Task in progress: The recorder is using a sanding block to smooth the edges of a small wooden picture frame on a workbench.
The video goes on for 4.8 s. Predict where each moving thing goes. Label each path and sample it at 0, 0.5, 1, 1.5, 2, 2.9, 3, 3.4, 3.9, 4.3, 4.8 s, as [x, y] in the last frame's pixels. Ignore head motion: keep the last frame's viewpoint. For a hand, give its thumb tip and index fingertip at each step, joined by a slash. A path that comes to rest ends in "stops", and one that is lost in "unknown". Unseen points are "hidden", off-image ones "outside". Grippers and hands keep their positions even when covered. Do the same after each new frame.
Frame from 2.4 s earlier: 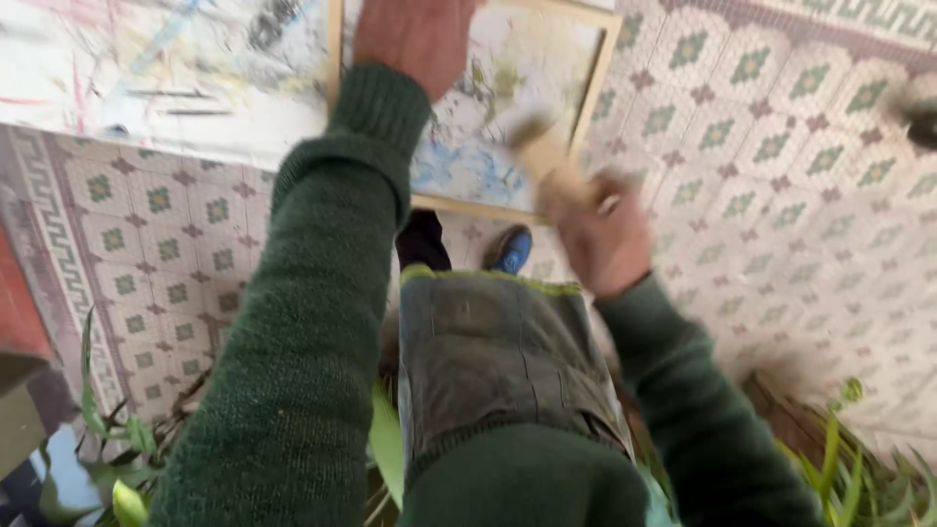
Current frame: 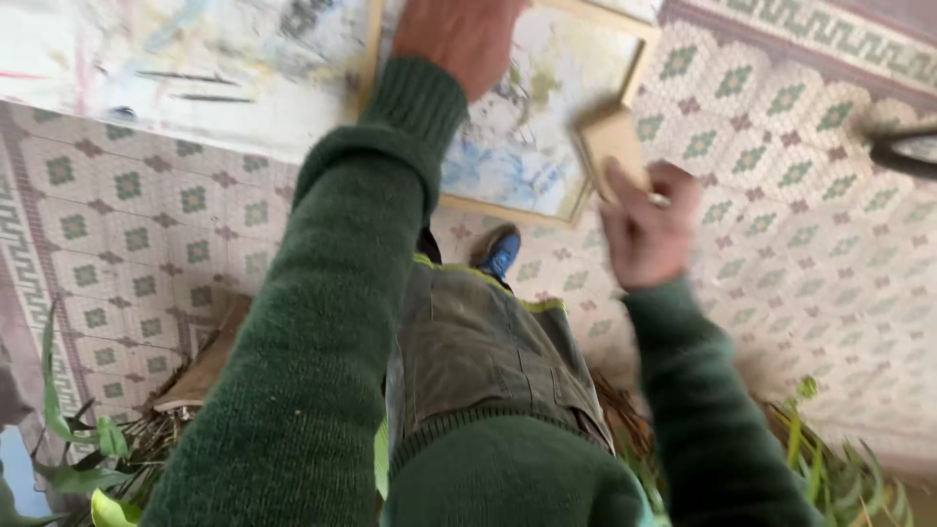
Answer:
wooden sanding block: [622, 168] [588, 232] [569, 220] [605, 168] [604, 210] [611, 192] [573, 189] [571, 236] [569, 192] [557, 232] [617, 187]
right hand: [601, 211]/[597, 181] [584, 255]/[580, 230] [581, 244]/[579, 218] [584, 217]/[586, 191] [598, 242]/[594, 219] [592, 234]/[585, 212] [579, 235]/[574, 214] [583, 250]/[576, 232] [583, 237]/[579, 219] [579, 249]/[573, 232] [586, 235]/[588, 214]

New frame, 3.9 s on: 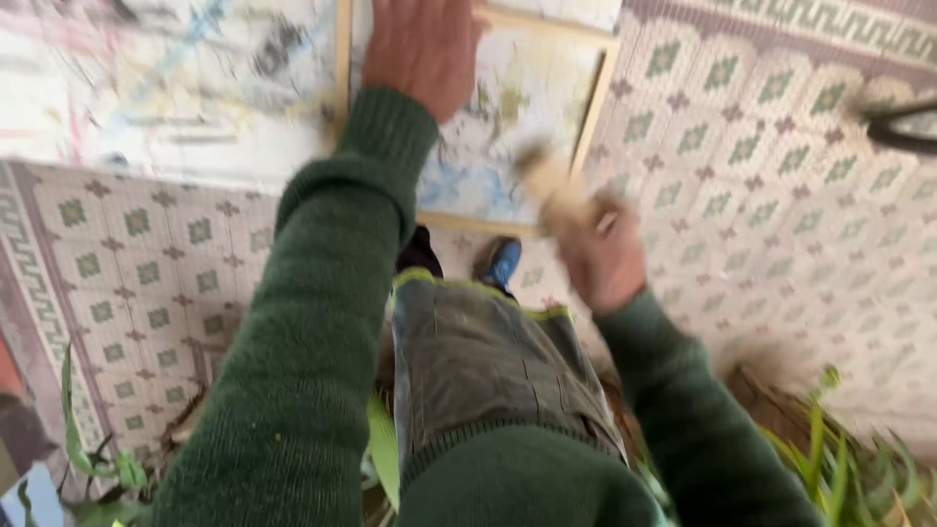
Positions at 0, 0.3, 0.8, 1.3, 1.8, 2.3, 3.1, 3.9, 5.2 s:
light wooden picture frame: [475, 121] [475, 123] [476, 116] [469, 116] [462, 113] [463, 125] [462, 141] [464, 130] [457, 136]
wooden sanding block: [561, 199] [551, 239] [609, 191] [617, 151] [609, 129] [596, 149] [621, 80] [575, 216] [566, 246]
right hand: [577, 243]/[571, 225] [574, 255]/[566, 239] [580, 240]/[580, 219] [595, 198]/[609, 159] [591, 172]/[613, 132] [597, 176]/[615, 130] [638, 86]/[631, 49] [586, 206]/[599, 167] [570, 220]/[587, 183]

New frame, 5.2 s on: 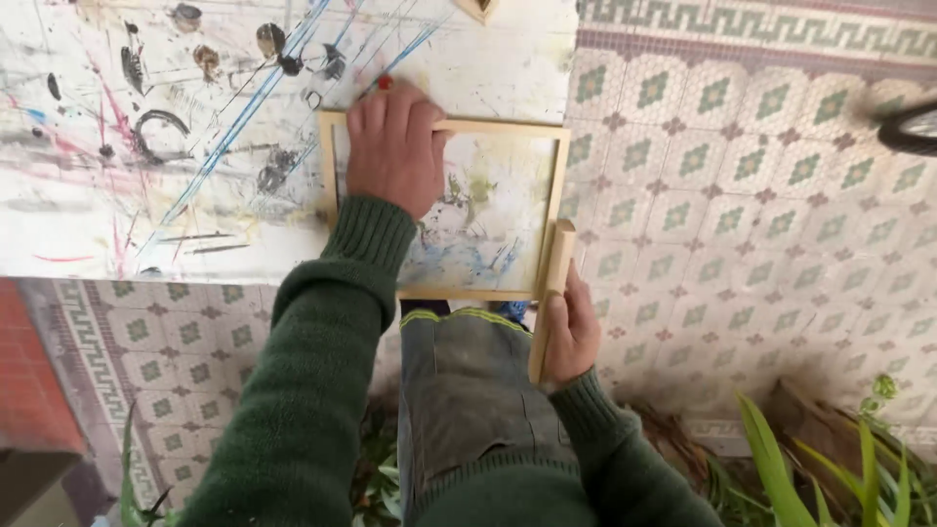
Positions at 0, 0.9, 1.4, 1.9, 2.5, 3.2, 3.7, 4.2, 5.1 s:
light wooden picture frame: [441, 208] [446, 209] [444, 198] [376, 235] [96, 292] outside outside outside hidden
wooden sanding block: [552, 302] [554, 306] [565, 334] [565, 306] [469, 305] stops
left hand: [441, 121]/[429, 107] [446, 125]/[435, 108] [452, 122]/[439, 105] [263, 230]/[263, 187] outside outside outside outside outside
right hand: [557, 271]/[571, 234] [562, 272]/[572, 233] [561, 353]/[572, 324] [559, 333]/[595, 305] outside/[457, 432] outside unknown

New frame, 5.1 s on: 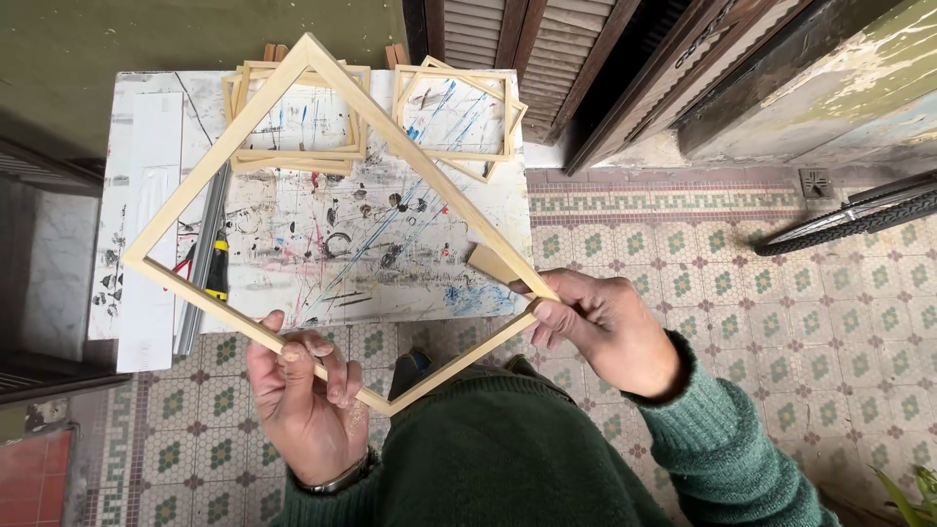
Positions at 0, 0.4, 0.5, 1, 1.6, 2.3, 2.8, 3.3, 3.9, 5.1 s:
light wooden picture frame: [344, 234] [356, 236] [358, 239] [353, 232] [339, 235] [397, 291] [390, 276] [395, 273] [397, 269] [410, 266]
wooden sanding block: [515, 278] [515, 278] [515, 278] [515, 278] [515, 278] [515, 278] [515, 278] [515, 278] [515, 278] [534, 263]
left hand: [286, 352]/[276, 319] [302, 348]/[289, 316] [303, 346]/[290, 314] [301, 350]/[286, 316] [287, 339]/[275, 310] [351, 310]/[352, 298] [431, 336]/[419, 317] [439, 332]/[439, 331] [442, 332]/[436, 327] [415, 341]/[424, 331]
right hand: [536, 314]/[520, 293] [549, 292]/[532, 284] [552, 304]/[531, 282] [556, 298]/[541, 279] [586, 291]/[571, 307] [560, 414]/[564, 412] [513, 390]/[518, 383] [511, 401]/[515, 393] [532, 423]/[541, 426] [545, 292]/[534, 267]

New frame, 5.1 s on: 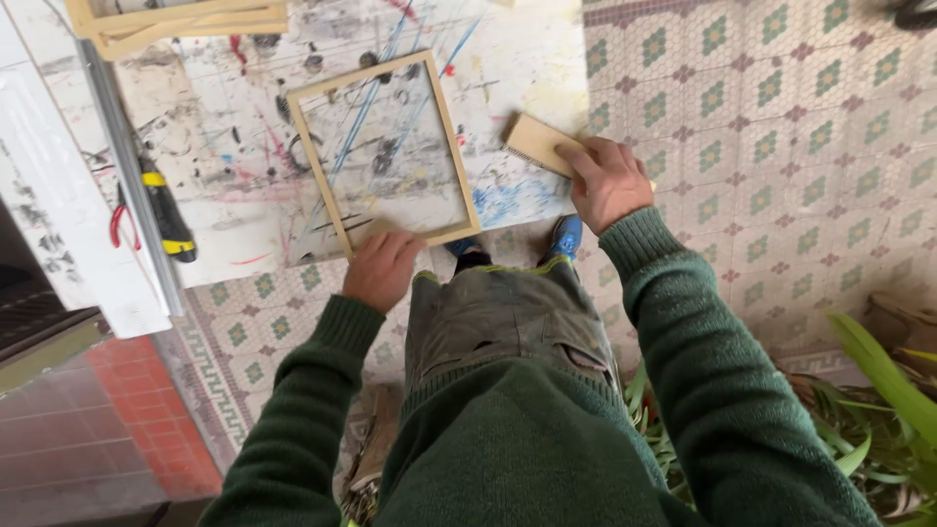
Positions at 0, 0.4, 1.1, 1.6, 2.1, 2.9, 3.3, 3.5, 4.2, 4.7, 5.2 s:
light wooden picture frame: [387, 155] [552, 153] [538, 138] [541, 133] [539, 130] [544, 137] [543, 138] [548, 148] [541, 146] stops
wooden sanding block: [574, 158] [704, 221] [623, 182] [622, 176] [621, 102] [629, 201] [628, 212] [620, 89] [626, 193] [618, 142] [611, 136]
left hand: [409, 260]/[419, 246] [560, 247]/[566, 233] [573, 230]/[565, 175] [582, 231]/[568, 142] [581, 219]/[569, 134] [584, 225]/[570, 142] [577, 229]/[571, 141] [575, 238]/[571, 149] [576, 228]/[566, 150] [567, 231]/[564, 144] [573, 235]/[566, 149]
right hand: [582, 183]/[569, 147] [702, 232]/[720, 196] [629, 181]/[624, 152] [624, 178]/[626, 146] [624, 117]/[627, 86] [632, 185]/[634, 157] [632, 196]/[630, 166] [628, 109]/[625, 80] [624, 184]/[625, 156] [615, 161]/[623, 127] [623, 166]/[615, 139]

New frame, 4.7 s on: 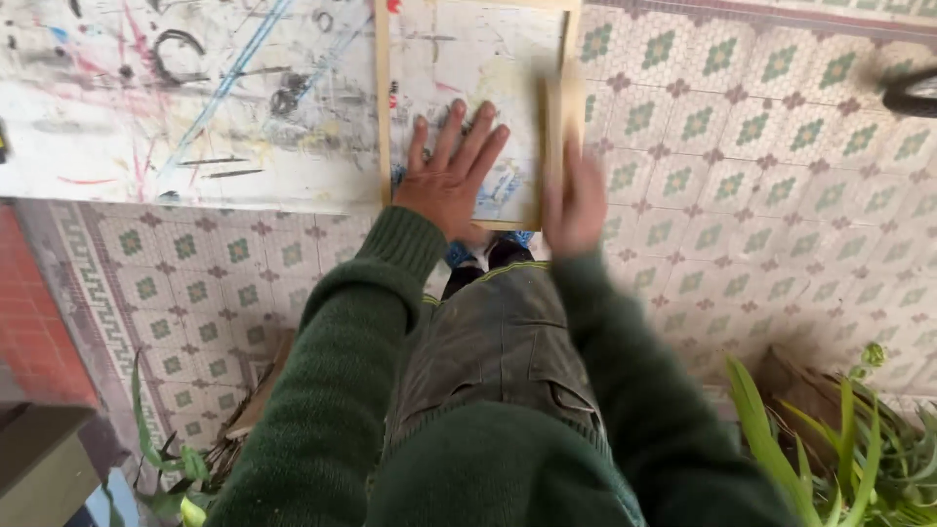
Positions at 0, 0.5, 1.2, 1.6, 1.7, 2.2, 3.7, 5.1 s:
light wooden picture frame: [474, 111] [479, 119] [484, 117] [480, 125] [477, 123] [480, 119] [485, 112] [488, 125]
wooden sanding block: [564, 154] [559, 142] [551, 240] [581, 209] [562, 185] [579, 225] [545, 190] [550, 239]
right hand: [554, 175]/[575, 137] [563, 184]/[563, 148] [561, 248]/[558, 219] [567, 239]/[558, 210] [564, 244]/[558, 214] [581, 256]/[566, 227] [559, 245]/[551, 213] [564, 257]/[557, 224]

